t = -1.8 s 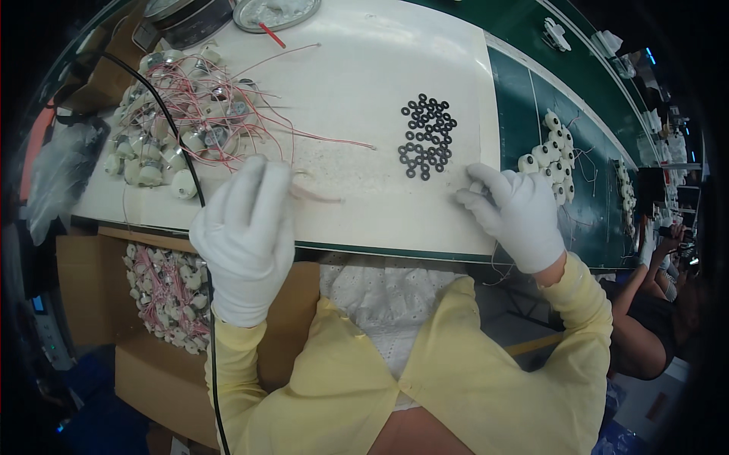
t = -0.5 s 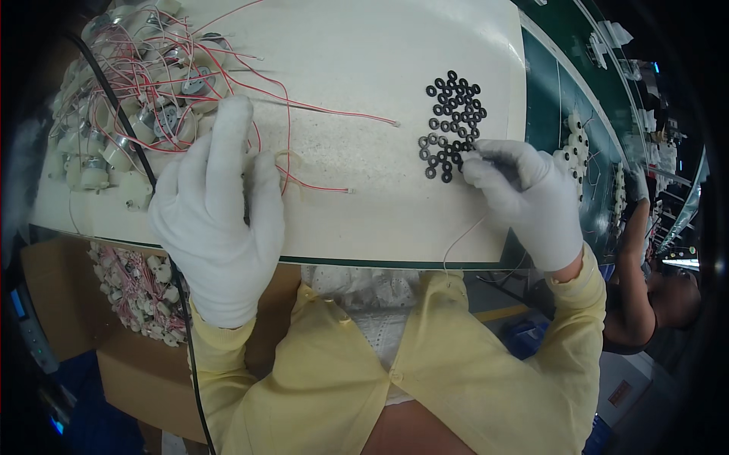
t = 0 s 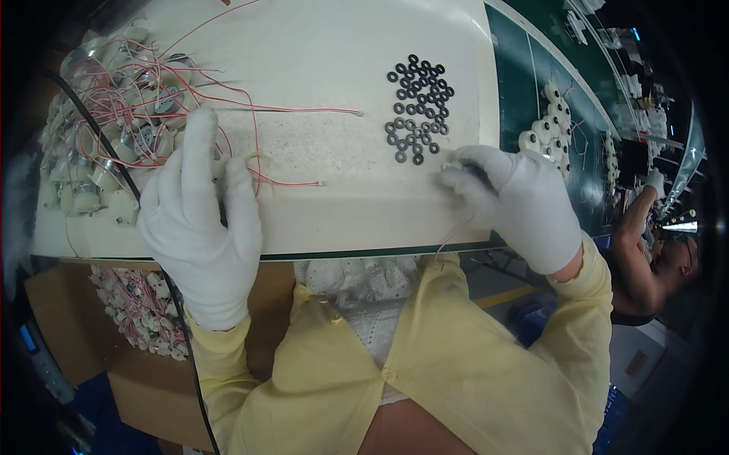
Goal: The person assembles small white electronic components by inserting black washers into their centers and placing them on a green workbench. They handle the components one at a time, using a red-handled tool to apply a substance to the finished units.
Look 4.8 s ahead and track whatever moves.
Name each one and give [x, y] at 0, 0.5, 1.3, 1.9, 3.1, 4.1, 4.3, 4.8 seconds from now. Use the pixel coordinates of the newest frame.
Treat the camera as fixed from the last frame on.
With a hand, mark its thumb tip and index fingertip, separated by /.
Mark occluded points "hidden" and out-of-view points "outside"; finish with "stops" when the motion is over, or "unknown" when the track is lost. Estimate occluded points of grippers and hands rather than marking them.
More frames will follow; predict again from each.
white round component with wires: [458, 171] [487, 201] [566, 155] [571, 152] stops
small black washer: hidden [491, 193] [568, 152] [574, 149] stops
left hand: [228, 161]/[206, 104] [222, 158]/[205, 105] [203, 167]/[184, 120] [209, 172]/[190, 125] [249, 165]/[223, 114] [255, 174]/[232, 118] stops
right hand: [457, 182]/[468, 162] [504, 198]/[503, 179] [563, 167]/[564, 138] [583, 149]/[591, 123] outside outside outside outside

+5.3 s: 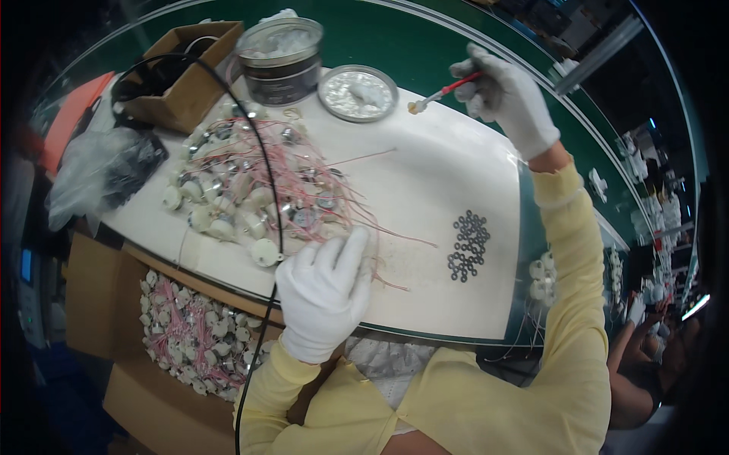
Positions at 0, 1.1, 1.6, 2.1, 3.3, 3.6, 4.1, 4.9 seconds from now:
red-handled brush: [449, 89] [586, 233] [584, 236] [584, 238] [588, 251] [591, 253] [583, 247] [581, 259]
left hand: [359, 262]/[359, 230] [305, 262]/[309, 228] [304, 260]/[306, 227] [310, 258]/[311, 225] stops
right hand: [481, 47]/[458, 72] [605, 228]/[588, 228] [602, 231]/[585, 231] [603, 234]/[586, 234] [605, 248]/[590, 246] [609, 252]/[594, 248] [600, 243]/[583, 241] [599, 254]/[581, 254]

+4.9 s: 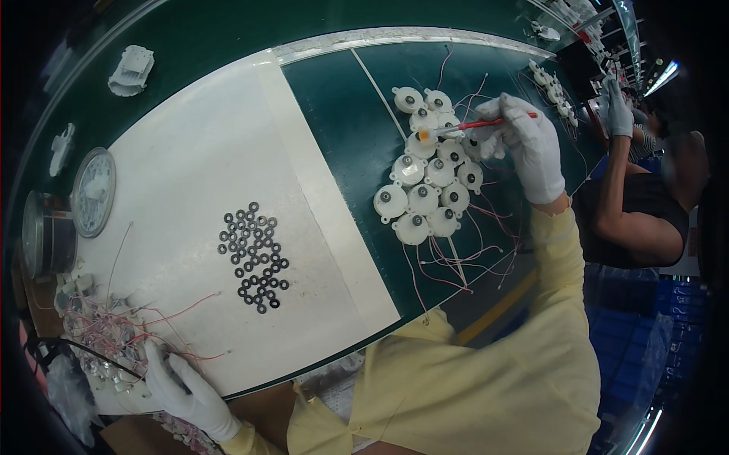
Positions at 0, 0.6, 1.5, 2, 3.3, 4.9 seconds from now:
red-handled brush: [474, 124] [468, 131] [460, 141] [481, 144] [448, 174] [478, 180]

